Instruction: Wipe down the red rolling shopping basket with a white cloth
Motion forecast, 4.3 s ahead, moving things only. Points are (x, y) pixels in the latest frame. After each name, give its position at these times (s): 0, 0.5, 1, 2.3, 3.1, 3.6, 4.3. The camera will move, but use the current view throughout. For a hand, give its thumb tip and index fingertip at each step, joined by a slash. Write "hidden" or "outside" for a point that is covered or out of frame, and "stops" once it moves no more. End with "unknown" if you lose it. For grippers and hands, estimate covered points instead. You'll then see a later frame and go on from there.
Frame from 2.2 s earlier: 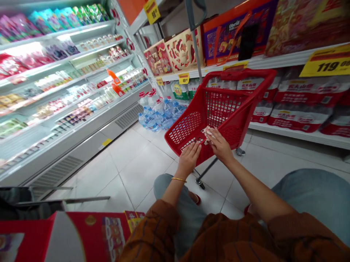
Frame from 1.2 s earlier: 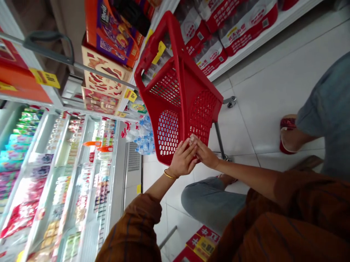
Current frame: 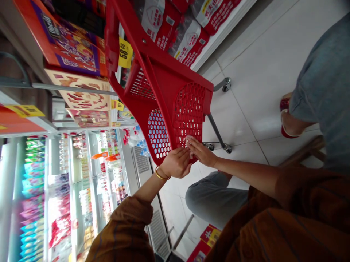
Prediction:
white cloth: (190, 145) (198, 148) (199, 143) (192, 139) (201, 141) (194, 142) (199, 142)
left hand: (191, 165)/(192, 157) (191, 167)/(195, 157) (190, 167)/(192, 157) (187, 158)/(190, 150) (188, 160)/(190, 151) (195, 165)/(195, 153) (192, 165)/(190, 156)
right hand: (193, 152)/(187, 145) (204, 153)/(197, 148) (200, 149)/(196, 140) (195, 147)/(191, 138) (204, 147)/(197, 142) (198, 149)/(190, 143) (201, 148)/(194, 143)

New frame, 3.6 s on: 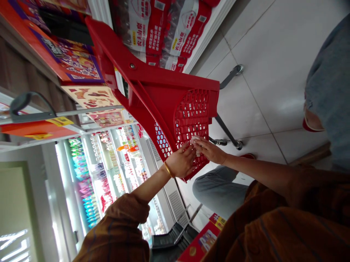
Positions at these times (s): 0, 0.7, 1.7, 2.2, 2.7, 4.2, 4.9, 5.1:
red rolling shopping basket: (168, 111) (168, 112) (167, 110) (168, 110) (167, 112) (162, 116) (160, 118) (159, 119)
white cloth: (196, 143) (201, 143) (195, 143) (182, 143) (190, 139) (169, 132) (166, 124) (169, 125)
left hand: (196, 166)/(197, 154) (194, 166)/(192, 157) (188, 164)/(190, 156) (190, 168)/(193, 159) (190, 168)/(191, 155) (183, 145)/(167, 137) (184, 143)/(169, 137) (185, 145)/(171, 138)
right hand: (200, 150)/(191, 145) (203, 148)/(196, 144) (198, 148)/(190, 144) (188, 149)/(179, 144) (196, 144)/(188, 140) (178, 139)/(165, 137) (173, 131)/(160, 128) (175, 133)/(163, 130)

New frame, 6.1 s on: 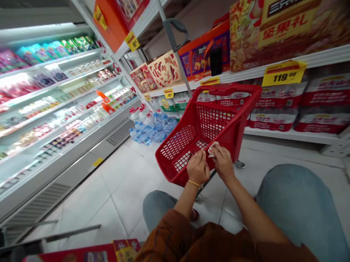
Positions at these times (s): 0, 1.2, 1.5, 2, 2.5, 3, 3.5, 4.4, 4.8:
red rolling shopping basket: (208, 133) (203, 137) stops
white cloth: (213, 149) (200, 151) (205, 150) (212, 146) (202, 152) (214, 143) (207, 148) (218, 141) (222, 141)
left hand: (205, 164)/(206, 151) (194, 164)/(197, 152) (196, 162)/(197, 152) (198, 160)/(197, 150) (196, 161)/(197, 153) (195, 161)/(196, 153) (201, 158)/(202, 147) stops
right hand: (215, 155)/(211, 146) (199, 155)/(196, 151) (203, 152)/(201, 148) (210, 148)/(208, 142) (201, 155)/(198, 151) (212, 147)/(209, 143) (207, 152)/(202, 147) (218, 147)/(213, 140) (222, 146)/(218, 139)

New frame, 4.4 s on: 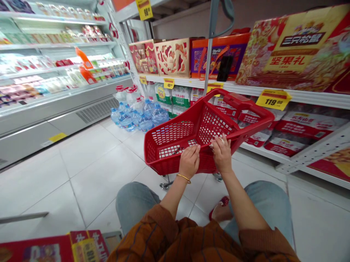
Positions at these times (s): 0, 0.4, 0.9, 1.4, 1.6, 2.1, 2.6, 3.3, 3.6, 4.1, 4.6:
red rolling shopping basket: (199, 136) (200, 137) (200, 137) (200, 136) (200, 136) (200, 137) (202, 139) (204, 138) (205, 139) stops
white cloth: (215, 142) (220, 143) (210, 146) (220, 140) (227, 138) (235, 146) (222, 148) (208, 149) (205, 155) (218, 153) (209, 153)
left hand: (197, 155)/(201, 146) (197, 156)/(201, 146) (195, 157)/(200, 147) (195, 157)/(200, 146) (195, 157)/(200, 146) (200, 155)/(201, 144) (203, 151)/(210, 142) (207, 149)/(209, 140) (205, 150)/(208, 141) (207, 152)/(208, 141) (212, 150)/(209, 140)
right hand: (213, 148)/(211, 140) (219, 147)/(218, 140) (206, 152)/(201, 145) (217, 147)/(212, 140) (221, 146)/(216, 139) (230, 149)/(237, 143) (215, 151)/(225, 144) (201, 159)/(208, 149) (206, 163)/(207, 154) (216, 155)/(218, 150) (204, 157)/(204, 151)

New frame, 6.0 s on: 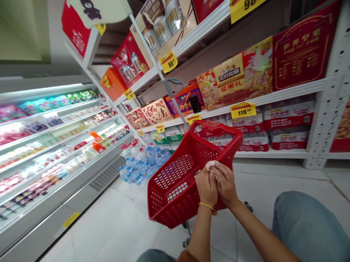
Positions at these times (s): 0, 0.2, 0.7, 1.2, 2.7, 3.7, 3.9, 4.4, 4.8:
red rolling shopping basket: (192, 175) (192, 175) (191, 174) (192, 173) (189, 175) (191, 174) (192, 173) (195, 171) (201, 170)
white cloth: (212, 167) (206, 165) (211, 165) (220, 159) (222, 160) (223, 170) (222, 173) (224, 189) (231, 184)
left hand: (211, 173)/(213, 167) (210, 174)/(212, 168) (212, 176)/(210, 169) (210, 177)/(209, 170) (204, 179)/(205, 175) (216, 178)/(216, 164) (216, 179)/(214, 164) (214, 183)/(214, 167) (224, 184)/(236, 177)
right hand: (214, 176)/(211, 167) (212, 174)/(205, 166) (218, 173)/(210, 168) (229, 166)/(219, 162) (233, 169)/(222, 163) (223, 184)/(221, 176) (222, 186)/(221, 179) (227, 199)/(223, 188) (226, 191)/(232, 178)

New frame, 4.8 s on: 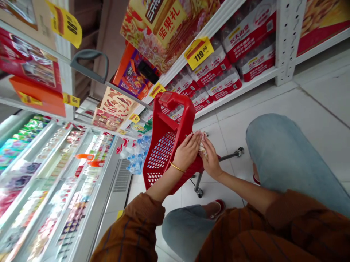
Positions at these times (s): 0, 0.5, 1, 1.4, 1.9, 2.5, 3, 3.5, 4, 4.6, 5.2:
red rolling shopping basket: (171, 147) (175, 143) (175, 143) (175, 141) (176, 141) (174, 141) (172, 141) (172, 142) (175, 139) stops
white cloth: (203, 144) (202, 144) (206, 147) (206, 142) (207, 146) (210, 150) (209, 149) (212, 152) (202, 144) (199, 142) (192, 138)
left hand: (197, 148)/(205, 136) (198, 145)/(202, 137) (200, 145)/(202, 138) (204, 146)/(206, 139) (204, 146)/(205, 141) (208, 150)/(209, 145) (208, 150)/(208, 146) (207, 151)/(207, 147) (197, 145)/(200, 139) (196, 142)/(199, 136) (187, 137)/(191, 130)
right hand: (201, 152)/(202, 139) (203, 153)/(203, 142) (207, 154)/(207, 144) (205, 150)/(207, 138) (208, 154)/(208, 143) (211, 154)/(209, 145) (210, 154)/(208, 146) (212, 154)/(211, 145) (202, 146)/(202, 137) (197, 143)/(198, 133) (190, 141)/(190, 131)

